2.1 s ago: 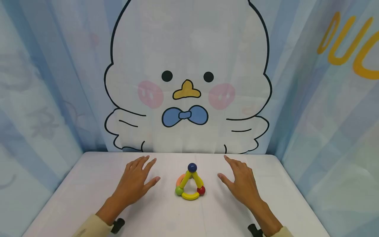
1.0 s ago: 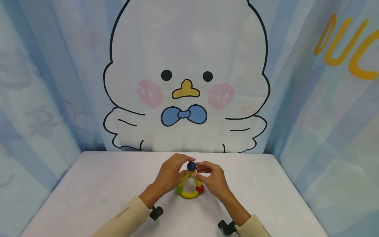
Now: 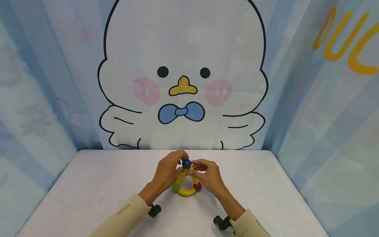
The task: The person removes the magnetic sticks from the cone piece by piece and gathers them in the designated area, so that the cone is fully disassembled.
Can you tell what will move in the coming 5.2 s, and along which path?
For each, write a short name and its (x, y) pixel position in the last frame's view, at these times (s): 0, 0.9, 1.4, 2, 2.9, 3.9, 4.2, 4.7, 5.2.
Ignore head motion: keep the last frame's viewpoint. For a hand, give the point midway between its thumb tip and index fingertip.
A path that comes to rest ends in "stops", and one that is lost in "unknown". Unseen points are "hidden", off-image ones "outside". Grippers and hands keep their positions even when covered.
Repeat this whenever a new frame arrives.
dark blue magnetic ball: (187, 163) (174, 164) (158, 169) (140, 172) (127, 174) (122, 177) stops
left hand: (189, 164) (178, 165) (162, 169) (144, 172) (130, 175) (129, 174) (140, 170) (170, 171) (188, 169)

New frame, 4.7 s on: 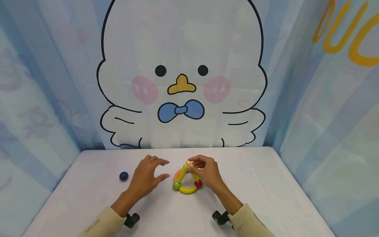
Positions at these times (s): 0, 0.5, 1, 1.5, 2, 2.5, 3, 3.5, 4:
straight yellow magnetic stick: (182, 175) (183, 173) (181, 174) (177, 174) (172, 175) (167, 178) (163, 182) (164, 186) (163, 188)
left hand: (170, 169) (188, 167) (186, 167) (183, 168) (173, 169) (165, 172) (157, 180) (155, 185) (157, 186)

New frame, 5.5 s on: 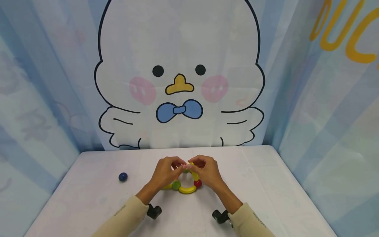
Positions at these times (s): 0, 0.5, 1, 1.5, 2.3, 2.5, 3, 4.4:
straight pink magnetic stick: (188, 167) (186, 173) (187, 177) (187, 179) stops
straight yellow magnetic stick: (195, 175) (195, 174) (196, 174) (196, 173) (202, 173) (205, 173) (209, 176) (213, 183)
left hand: (188, 165) (188, 172) (189, 183) (189, 185) (190, 185) (189, 185) (189, 186) (182, 181)
right hand: (189, 163) (192, 162) (192, 162) (192, 163) (204, 165) (208, 166) (216, 171) (214, 177)

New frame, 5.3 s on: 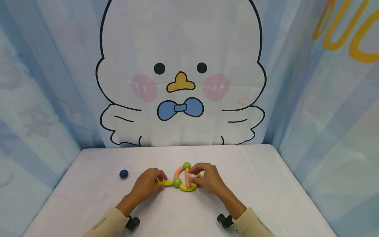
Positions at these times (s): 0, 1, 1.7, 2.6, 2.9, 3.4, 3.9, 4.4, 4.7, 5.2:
straight yellow magnetic stick: (164, 184) (164, 184) (155, 187) (130, 194) (122, 197) (119, 201) stops
left hand: (167, 183) (167, 185) (159, 188) (132, 195) (125, 199) (121, 202) (123, 201) (135, 194) (144, 190) (162, 185)
right hand: (190, 175) (177, 182) (177, 181) (178, 182) (178, 182) (178, 182) (178, 182) (177, 182) (179, 177) (185, 166)

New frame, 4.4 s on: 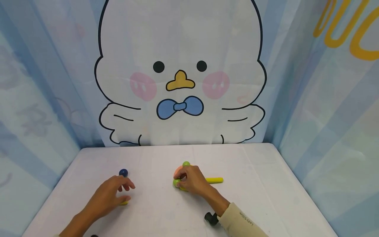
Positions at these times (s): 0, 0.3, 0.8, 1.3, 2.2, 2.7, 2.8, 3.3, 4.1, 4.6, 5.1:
straight pink magnetic stick: hidden hidden (188, 178) (188, 178) (187, 179) (180, 172) (179, 172) (177, 173) (175, 173) (172, 174) (163, 177)
left hand: (135, 193) (144, 189) (162, 184) (180, 181) (189, 182) (178, 174) (175, 174) (176, 176) (172, 174) (169, 175) (161, 178)
right hand: (177, 181) (178, 176) (185, 165) stops

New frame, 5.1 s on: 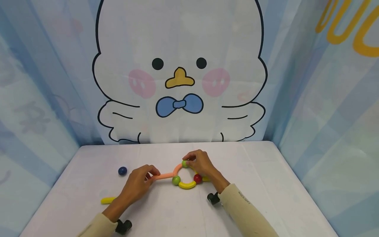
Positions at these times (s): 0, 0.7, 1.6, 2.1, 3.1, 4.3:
straight pink magnetic stick: (163, 176) (144, 185) (127, 203) (117, 210) (105, 211) hidden
left hand: (160, 176) (141, 185) (123, 203) (115, 209) (103, 209) (135, 194)

